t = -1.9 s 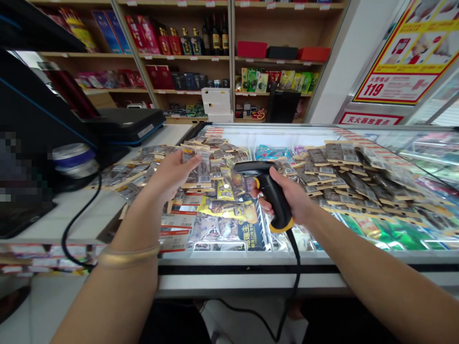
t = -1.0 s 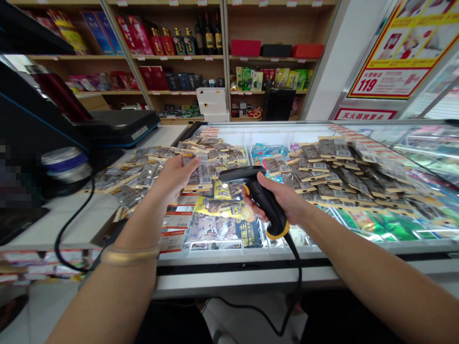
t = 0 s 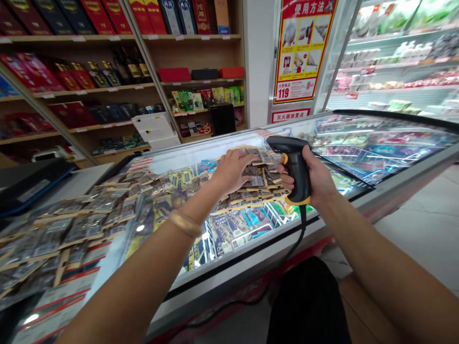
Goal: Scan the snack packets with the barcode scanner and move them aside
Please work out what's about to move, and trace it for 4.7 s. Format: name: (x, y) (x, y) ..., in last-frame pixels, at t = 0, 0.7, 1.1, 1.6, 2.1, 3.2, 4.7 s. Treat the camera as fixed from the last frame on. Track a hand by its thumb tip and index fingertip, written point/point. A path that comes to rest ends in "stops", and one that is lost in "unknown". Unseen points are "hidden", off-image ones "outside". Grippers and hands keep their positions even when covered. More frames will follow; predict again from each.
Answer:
black and yellow barcode scanner: (294, 166) (237, 176) (164, 206) (172, 215) (167, 218) (189, 200) (251, 163)
clear snack packet with tan edges: hidden hidden hidden (108, 205) (114, 201) (151, 190) hidden
left hand: (248, 177)/(256, 159) (179, 180)/(179, 168) (122, 203)/(113, 197) (117, 205)/(114, 205) (112, 204)/(112, 196) (144, 191)/(144, 176) (181, 167)/(185, 160)
right hand: (300, 141)/(283, 160) (236, 152)/(225, 173) (159, 182)/(151, 206) (164, 194)/(157, 217) (160, 196)/(154, 220) (185, 175)/(175, 200) (253, 141)/(239, 161)

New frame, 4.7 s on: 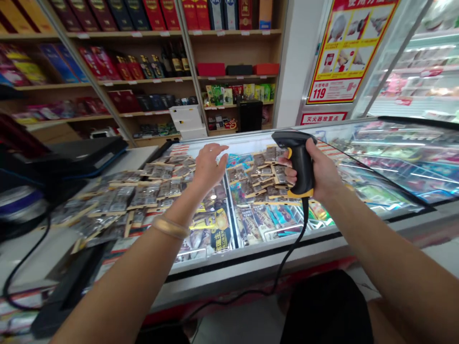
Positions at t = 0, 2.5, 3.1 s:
black and yellow barcode scanner: (299, 159) (217, 201) (341, 154)
clear snack packet with tan edges: hidden (179, 178) (287, 147)
left hand: (225, 155)/(227, 149) (176, 177)/(174, 176) (282, 142)/(284, 137)
right hand: (305, 137)/(287, 155) (208, 180)/(204, 200) (352, 128)/(327, 147)

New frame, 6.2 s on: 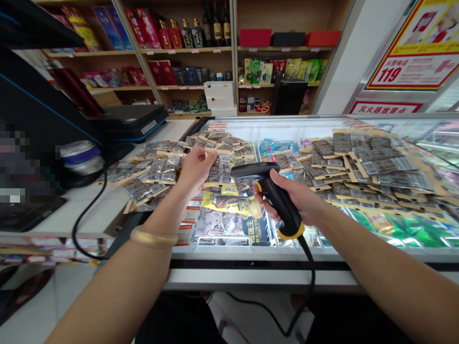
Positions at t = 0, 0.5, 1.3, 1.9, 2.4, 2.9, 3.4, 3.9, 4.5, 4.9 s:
black and yellow barcode scanner: (274, 194) (277, 195) (325, 172) outside outside (293, 165) (279, 186) (279, 185) (278, 191) (277, 193)
clear snack packet with tan edges: (219, 168) (225, 171) (246, 151) (373, 140) hidden hidden hidden hidden hidden hidden
clear snack packet with tan edges: hidden hidden hidden hidden hidden hidden (211, 171) (223, 166) (221, 167) (220, 167)
left hand: (219, 152)/(208, 157) (224, 155)/(214, 161) (251, 131)/(238, 137) (380, 126)/(374, 124) (326, 119)/(324, 120) (216, 162)/(201, 161) (221, 170)/(204, 162) (232, 174)/(221, 154) (215, 156)/(210, 154) (214, 154)/(209, 154)
right hand: (264, 167)/(258, 192) (264, 171)/(262, 196) (325, 139)/(305, 166) outside outside (295, 137)/(280, 160) (274, 161)/(264, 184) (275, 160)/(264, 183) (269, 165)/(264, 189) (270, 169)/(265, 192)

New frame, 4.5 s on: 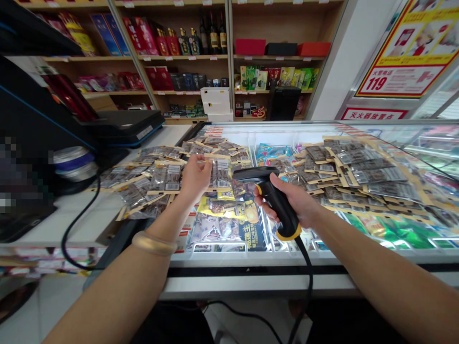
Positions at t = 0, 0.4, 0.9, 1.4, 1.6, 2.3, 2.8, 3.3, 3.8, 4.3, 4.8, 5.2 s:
black and yellow barcode scanner: (273, 197) (272, 199) (319, 176) outside outside (350, 163) (275, 185) (275, 189) (273, 196) (271, 198) (367, 159) outside
clear snack packet with tan edges: (217, 173) (216, 173) (241, 153) (371, 129) (370, 145) hidden hidden hidden hidden hidden hidden hidden
clear snack packet with tan edges: hidden hidden hidden hidden hidden hidden hidden (211, 172) (219, 172) (218, 172) (279, 139) (372, 145)
left hand: (211, 162)/(207, 160) (210, 160)/(205, 160) (237, 140)/(236, 136) (372, 133)/(361, 124) (377, 141)/(363, 139) (238, 139)/(236, 133) (197, 176)/(191, 160) (217, 169)/(204, 162) (219, 164)/(207, 161) (218, 165)/(208, 162) (277, 126)/(272, 123) (373, 132)/(358, 115)
right hand: (265, 171)/(260, 194) (265, 175)/(261, 198) (323, 144)/(298, 171) outside outside/(447, 165) (365, 131)/(336, 155) (272, 162)/(262, 182) (271, 163)/(261, 184) (266, 170)/(258, 192) (263, 172)/(257, 196) (378, 126)/(347, 152) outside/(458, 150)

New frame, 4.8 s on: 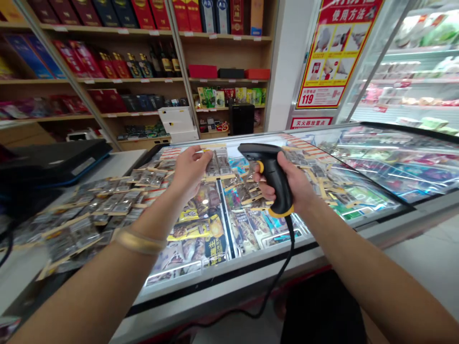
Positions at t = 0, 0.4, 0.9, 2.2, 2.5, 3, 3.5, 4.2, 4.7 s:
black and yellow barcode scanner: (273, 173) (340, 161) (341, 163) (195, 207) (203, 205) (217, 203) (218, 203) (214, 209) (213, 207)
clear snack packet with tan edges: (217, 162) (291, 156) (291, 156) hidden hidden hidden hidden hidden hidden
bunch of clear snack packets: (86, 218) (86, 218) (86, 218) (102, 231) (113, 229) (154, 219) (154, 221) (155, 226) (155, 226)
left hand: (213, 152)/(210, 150) (289, 147)/(279, 134) (273, 149)/(266, 136) (105, 204)/(79, 204) (122, 202)/(96, 194) (153, 188)/(136, 181) unknown
right hand: (275, 148)/(258, 169) (349, 142)/(330, 156) (351, 144)/(329, 157) (191, 188)/(177, 203) (199, 185)/(187, 202) (214, 185)/(203, 199) (217, 184)/(203, 198) (205, 186)/(201, 208) (208, 183)/(201, 205)

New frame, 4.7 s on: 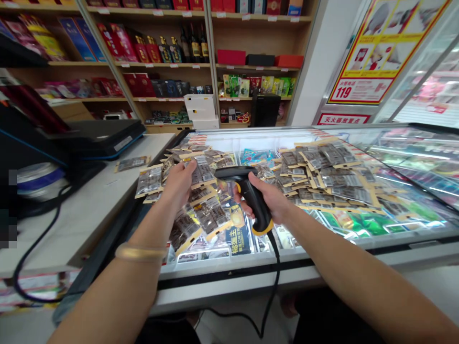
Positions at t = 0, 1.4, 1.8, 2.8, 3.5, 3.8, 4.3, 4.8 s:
black and yellow barcode scanner: (250, 194) (373, 142) (284, 180) (258, 198) (254, 203) (256, 200) (383, 159) (372, 159)
clear snack packet with tan edges: hidden hidden hidden (203, 173) (205, 176) (205, 176) (300, 142) (317, 147)
left hand: (197, 160)/(203, 160) (299, 138)/(287, 124) (184, 184)/(178, 172) (204, 167)/(201, 165) (206, 171)/(204, 168) (208, 170)/(207, 169) (305, 136)/(293, 125) (330, 152)/(321, 138)
right hand: (246, 169)/(238, 191) (391, 114)/(362, 135) (285, 154)/(271, 174) (254, 176)/(244, 195) (248, 178)/(244, 204) (251, 172)/(242, 195) (395, 131)/(364, 152) (386, 139)/(359, 149)

